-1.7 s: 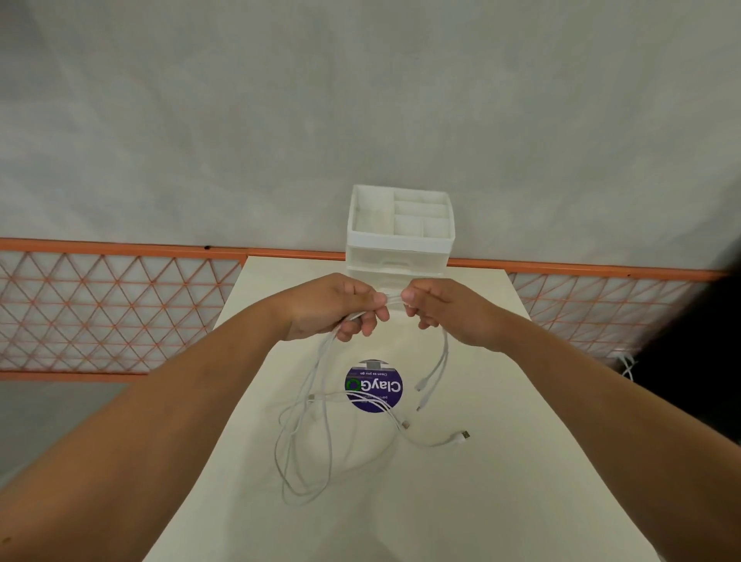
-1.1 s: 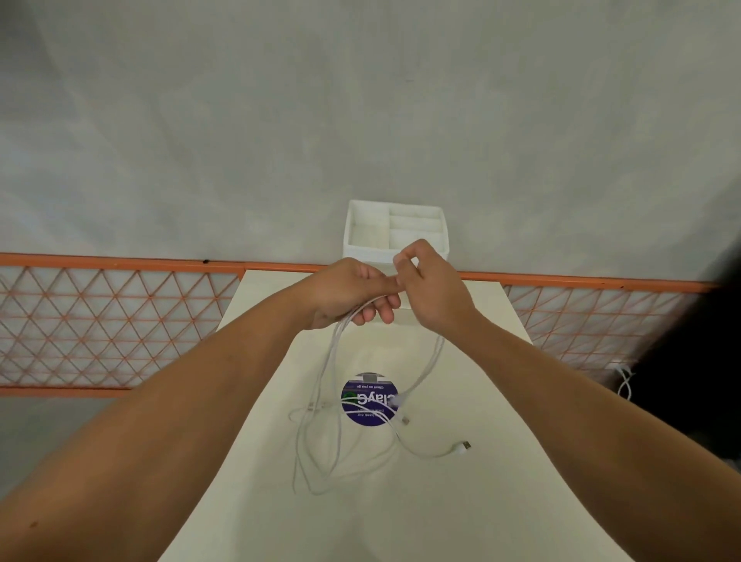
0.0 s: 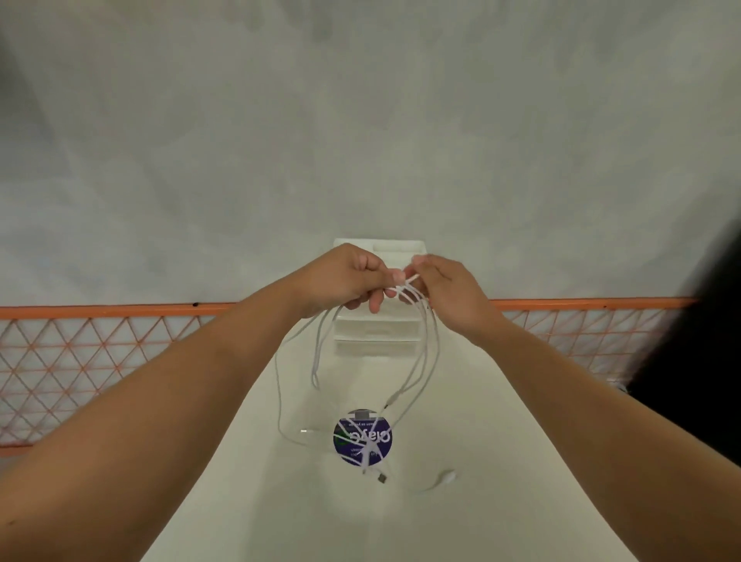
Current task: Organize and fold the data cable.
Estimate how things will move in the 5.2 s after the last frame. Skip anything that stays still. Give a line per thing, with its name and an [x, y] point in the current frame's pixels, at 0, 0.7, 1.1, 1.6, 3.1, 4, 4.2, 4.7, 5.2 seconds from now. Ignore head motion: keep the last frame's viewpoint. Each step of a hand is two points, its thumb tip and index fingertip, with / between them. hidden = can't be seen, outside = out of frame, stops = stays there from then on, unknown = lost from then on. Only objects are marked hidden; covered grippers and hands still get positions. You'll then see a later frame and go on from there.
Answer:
bunch of white data cables: [394, 291] [402, 233] [410, 238] [409, 238] [388, 241] [384, 271] [396, 251] [381, 242] [409, 232]
left hand: [405, 276]/[381, 299] [398, 235]/[393, 256] [417, 221]/[408, 246] [402, 236]/[392, 260] [400, 223]/[396, 251] [401, 253]/[406, 276] [402, 239]/[393, 269] [400, 213]/[403, 236] [386, 232]/[380, 267]
right hand: [419, 258]/[405, 282] [439, 191]/[450, 200] [419, 201]/[413, 221] [421, 201]/[438, 211] [402, 240]/[388, 251] [400, 251]/[373, 220] [409, 244]/[385, 211] [397, 212]/[371, 170] [436, 228]/[412, 193]

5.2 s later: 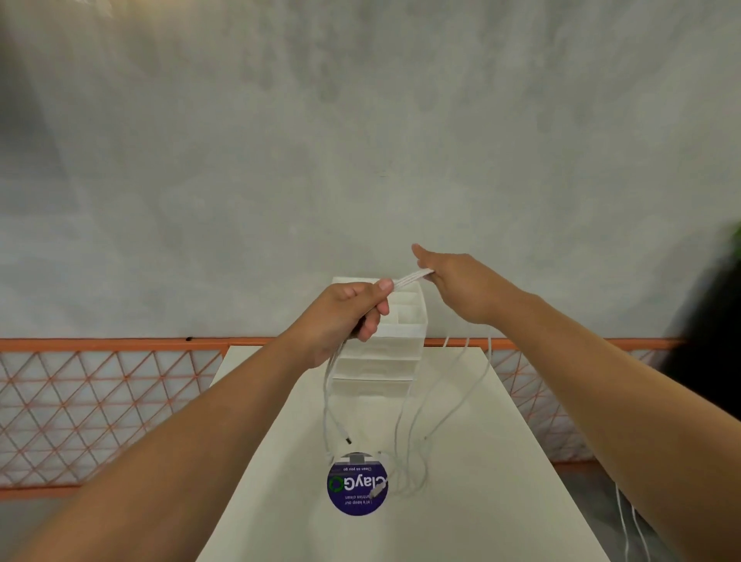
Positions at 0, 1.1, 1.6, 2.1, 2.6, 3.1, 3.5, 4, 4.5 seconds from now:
bunch of white data cables: [411, 278] [397, 287] [390, 284] [390, 287] [385, 315] [392, 311] [388, 317] [396, 304] [382, 283]
left hand: [390, 279]/[384, 312] [384, 317]/[405, 315] [377, 311]/[396, 342] [376, 359]/[398, 342] [389, 306]/[399, 312] [382, 345]/[395, 350] [390, 369]/[381, 384] [368, 339]/[366, 378] [342, 277]/[370, 285]
right hand: [436, 274]/[412, 240] [408, 273]/[381, 252] [398, 270]/[378, 251] [404, 272]/[377, 251] [394, 292]/[364, 270] [411, 294]/[375, 271] [403, 291]/[367, 274] [419, 286]/[397, 268] [401, 294]/[378, 283]

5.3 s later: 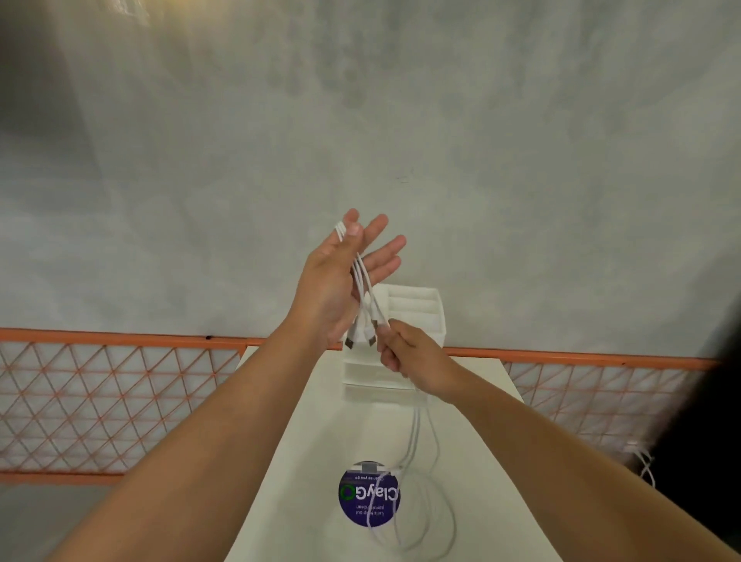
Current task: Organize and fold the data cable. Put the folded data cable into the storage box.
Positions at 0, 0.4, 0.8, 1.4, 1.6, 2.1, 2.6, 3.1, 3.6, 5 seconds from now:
bunch of white data cables: [370, 301] [365, 346] [384, 358] [366, 360] [358, 354] [353, 288] [355, 265] [376, 278] [372, 386] [357, 361]
left hand: [359, 225]/[364, 214] [375, 277]/[365, 239] [387, 348]/[384, 339] [365, 377]/[381, 396] [357, 343]/[393, 351] [362, 232]/[399, 238] [361, 213]/[393, 210] [393, 290]/[386, 309] [383, 368]/[386, 386] [346, 319]/[382, 352]
right hand: [380, 323]/[381, 351] [363, 347]/[363, 385] [387, 363]/[400, 371] [379, 356]/[382, 365] [379, 332]/[368, 346] [385, 295]/[381, 323] [380, 288]/[372, 298] [365, 339]/[364, 360] [393, 371]/[402, 377] [382, 337]/[367, 346]

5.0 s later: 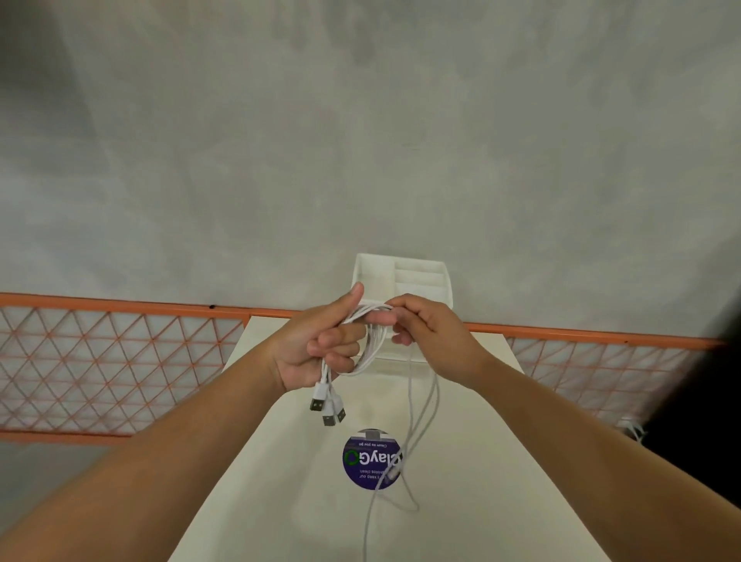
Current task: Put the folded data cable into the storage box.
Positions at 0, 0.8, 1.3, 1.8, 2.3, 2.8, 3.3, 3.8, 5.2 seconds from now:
bunch of white data cables: [368, 330] [369, 304] [376, 293] [371, 381] [401, 344] [372, 323] [361, 347] [376, 360] [385, 406]
left hand: [357, 287]/[395, 321] [381, 262]/[393, 262] [394, 305]/[392, 269] [394, 350]/[407, 378] [397, 294]/[443, 337] [346, 273]/[399, 295] [367, 285]/[385, 327] [392, 330]/[390, 372] [396, 366]/[378, 397]
right hand: [393, 307]/[378, 315] [375, 334]/[367, 350] [387, 365]/[385, 380] [379, 360]/[409, 364] [413, 273]/[423, 330] [393, 309]/[368, 314] [374, 375]/[369, 381] [397, 368]/[395, 372] [419, 347]/[422, 362]

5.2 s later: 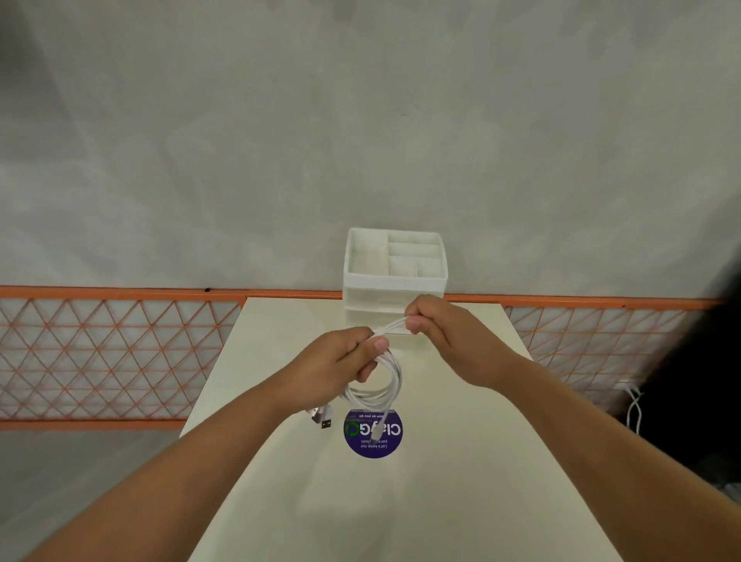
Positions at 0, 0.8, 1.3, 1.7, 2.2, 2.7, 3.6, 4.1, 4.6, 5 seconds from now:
bunch of white data cables: [377, 377] [381, 360] [389, 369] [387, 359] [383, 371] [399, 383] [409, 368] stops
left hand: [386, 336]/[370, 368] [378, 316]/[380, 336] [394, 327]/[390, 349] [394, 317]/[396, 335] [397, 325]/[382, 348] [398, 381]/[408, 359] [391, 365]/[393, 368] [380, 338]/[383, 362] [379, 348]/[393, 356] [373, 345]/[386, 344]
right hand: [409, 316]/[414, 332] [392, 344]/[374, 344] [373, 369]/[375, 377] [378, 348]/[371, 333] [379, 365]/[378, 336] [412, 369]/[396, 376] [397, 317]/[408, 355] [402, 335]/[416, 354] [404, 325]/[422, 355] [395, 344]/[407, 357]

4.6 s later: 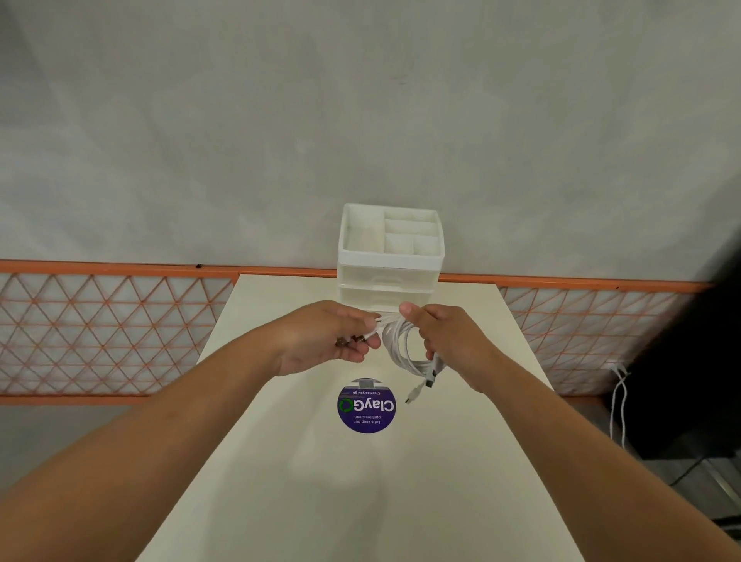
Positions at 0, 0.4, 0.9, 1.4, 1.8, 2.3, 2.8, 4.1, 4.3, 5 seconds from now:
bunch of white data cables: [409, 345] [407, 349] [398, 339] [399, 315] [390, 310] [384, 318] [392, 324] [407, 320] [407, 320] [379, 303]
left hand: [374, 324]/[388, 333] [368, 322]/[381, 321] [396, 332]/[406, 321] [381, 308]/[385, 311] [376, 299]/[382, 299] [373, 302]/[367, 298] [372, 326]/[370, 317] [399, 334]/[407, 312] [391, 309]/[407, 303] [358, 297]/[364, 305]
right hand: [400, 301]/[418, 332] [391, 321]/[402, 333] [394, 330]/[391, 317] [399, 299]/[397, 288] [396, 296]/[394, 299] [379, 321]/[382, 318] [387, 312]/[387, 299] [411, 293]/[395, 292] [410, 295]/[394, 291] [417, 285]/[414, 276]

